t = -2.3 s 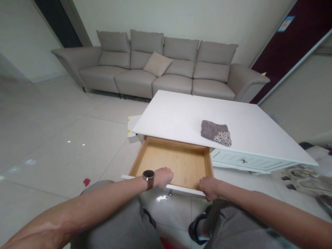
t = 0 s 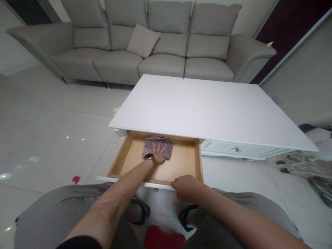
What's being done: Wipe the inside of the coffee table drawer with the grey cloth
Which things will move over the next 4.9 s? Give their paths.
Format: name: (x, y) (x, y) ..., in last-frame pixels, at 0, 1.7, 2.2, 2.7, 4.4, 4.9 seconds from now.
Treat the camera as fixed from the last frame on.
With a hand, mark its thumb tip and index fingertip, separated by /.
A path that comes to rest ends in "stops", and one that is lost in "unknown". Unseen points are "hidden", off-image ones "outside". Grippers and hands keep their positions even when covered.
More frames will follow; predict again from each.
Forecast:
grey patterned cloth: (158, 148) hidden (150, 170) (143, 165) (165, 147) (154, 146)

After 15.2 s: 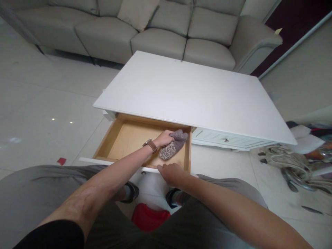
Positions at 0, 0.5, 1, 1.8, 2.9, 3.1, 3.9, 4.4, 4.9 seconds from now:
grey patterned cloth: (174, 144) (187, 143) (180, 139) (185, 158) (189, 158) (190, 160) (190, 147) (189, 157) (186, 162)
left hand: (174, 141)/(178, 140) (183, 154)/(188, 153) (180, 139)/(185, 136) (176, 162)/(184, 167) (184, 168)/(195, 162) (181, 168)/(193, 167) (184, 157)/(193, 150) (181, 161)/(190, 162) (178, 164)/(187, 159)
right hand: (165, 175)/(161, 169) (165, 173)/(159, 166) (164, 173)/(162, 170) (156, 195)/(156, 191) (157, 196)/(156, 194) (157, 196)/(157, 195) (158, 194)/(157, 194) stops

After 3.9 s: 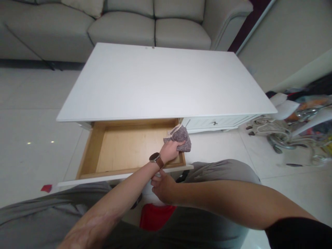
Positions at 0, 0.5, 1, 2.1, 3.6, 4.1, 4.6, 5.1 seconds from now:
grey patterned cloth: (179, 139) (181, 150) (178, 156) (177, 162) (90, 165) (62, 149) (84, 152) (88, 137)
wooden drawer with white front: (132, 149) (133, 148) (134, 148) (127, 153) (141, 147) stops
left hand: (176, 150)/(184, 141) (173, 156)/(182, 154) (171, 159)/(178, 152) (173, 168)/(177, 164) (67, 163)/(81, 164) (67, 156)/(70, 149) (80, 167)/(87, 144) (87, 150)/(88, 132)
right hand: (157, 194)/(157, 193) (156, 192)/(157, 192) (159, 192)/(158, 193) (163, 161)/(173, 161) (165, 174)/(162, 169) stops

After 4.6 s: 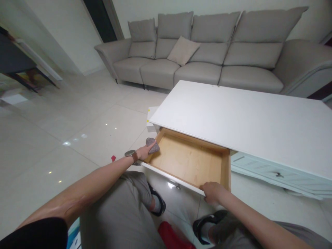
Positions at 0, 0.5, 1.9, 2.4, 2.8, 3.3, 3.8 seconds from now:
grey patterned cloth: (152, 146) (158, 137) (159, 135) (159, 134) (160, 134) (158, 138) (147, 141)
left hand: (147, 155)/(155, 141) (155, 145)/(160, 133) (157, 142)/(160, 130) (159, 140)/(160, 129) (160, 138)/(162, 128) (153, 147)/(160, 136) (147, 140)/(152, 131)

